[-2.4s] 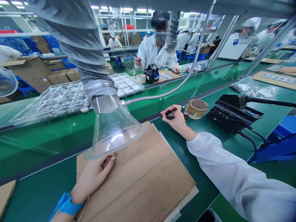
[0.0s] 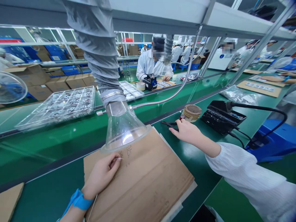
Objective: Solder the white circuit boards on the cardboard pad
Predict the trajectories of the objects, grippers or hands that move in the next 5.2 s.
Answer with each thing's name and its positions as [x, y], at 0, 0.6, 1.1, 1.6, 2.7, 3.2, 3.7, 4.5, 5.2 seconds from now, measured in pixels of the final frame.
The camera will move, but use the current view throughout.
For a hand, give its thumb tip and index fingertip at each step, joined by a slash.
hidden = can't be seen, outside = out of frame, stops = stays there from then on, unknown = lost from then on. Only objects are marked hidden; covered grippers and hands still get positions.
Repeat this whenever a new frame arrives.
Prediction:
black cutting pliers: [172, 125] [170, 126] [170, 125] [169, 123] [169, 128] [170, 127] [173, 122] [175, 129] [188, 129]
right hand: [171, 128]/[177, 126] [170, 127]/[175, 128] [169, 127]/[175, 127] [168, 126]/[174, 127] [168, 130]/[173, 130] [169, 129]/[173, 128] [171, 124]/[174, 125] [174, 132]/[176, 130] [168, 126]/[166, 126]

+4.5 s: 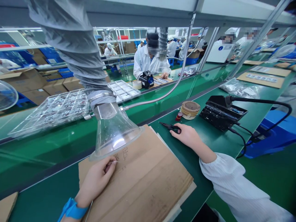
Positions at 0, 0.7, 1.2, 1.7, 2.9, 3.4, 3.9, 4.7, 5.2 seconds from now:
black cutting pliers: [172, 128] [185, 127] [185, 127] [185, 127] [185, 127] [182, 130] [181, 125] [178, 106] [179, 109]
right hand: [171, 130]/[174, 128] [165, 125]/[164, 124] [160, 122]/[159, 121] [160, 121]/[159, 123] [192, 104]/[191, 107] [183, 139]/[187, 126] [179, 127]/[184, 120] [172, 107]/[179, 103] [172, 111]/[181, 106]

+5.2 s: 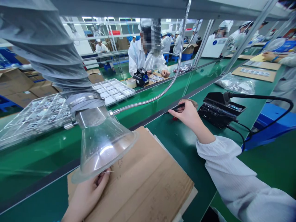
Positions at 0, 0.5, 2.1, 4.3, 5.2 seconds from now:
black cutting pliers: [176, 109] [175, 114] [204, 110] [181, 113] [189, 114]
thin silver solder wire: [109, 171] [110, 171] [109, 170] [110, 165] [110, 168]
right hand: [169, 110]/[178, 105] [171, 114]/[173, 112] [197, 110]/[203, 106] [185, 117]/[193, 102] [187, 115]/[188, 110]

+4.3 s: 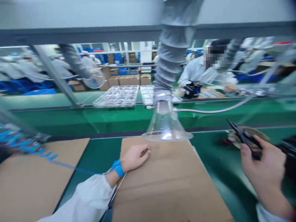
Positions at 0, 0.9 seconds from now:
black cutting pliers: [245, 139] [245, 145]
right hand: [246, 147]/[263, 136] [245, 148]/[247, 143]

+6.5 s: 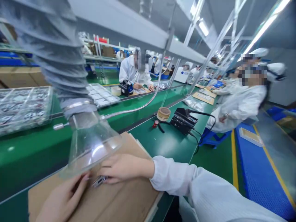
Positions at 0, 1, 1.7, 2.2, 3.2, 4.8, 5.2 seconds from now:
thin silver solder wire: hidden hidden hidden hidden hidden [86, 168] [61, 165]
black soldering iron: [191, 111] hidden hidden hidden hidden hidden [171, 122]
white circuit board: hidden [101, 160] [97, 163] [97, 164] [101, 166] stops
white circuit board: hidden [108, 172] [107, 180] [105, 181] [106, 182] stops
white circuit board: [99, 181] [108, 186] [108, 186] [111, 192] [111, 187] stops
right hand: [104, 185]/[101, 177] [109, 157]/[108, 158] [110, 181]/[107, 178] [113, 192]/[116, 186] [114, 192]/[113, 182] unknown

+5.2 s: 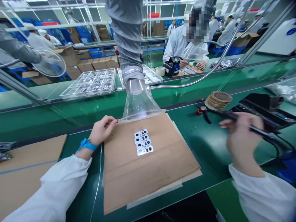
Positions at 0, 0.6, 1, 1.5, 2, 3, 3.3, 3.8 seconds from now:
thin silver solder wire: [118, 121] [125, 130] [126, 132] [126, 131] [126, 131] [128, 132] stops
black soldering iron: [230, 115] [169, 127] [168, 129] [168, 129] [168, 129] [168, 130] [168, 131] [171, 129]
left hand: [117, 123]/[115, 124] [125, 129]/[120, 134] [125, 129]/[124, 130] [124, 129]/[122, 130] [125, 129]/[123, 131] [126, 132]/[123, 136] stops
right hand: [249, 112]/[232, 112] [164, 125]/[167, 127] [162, 126]/[165, 129] [161, 127]/[164, 129] [161, 127]/[163, 129] [162, 127]/[166, 130] [162, 128]/[165, 131] [166, 126]/[169, 129]

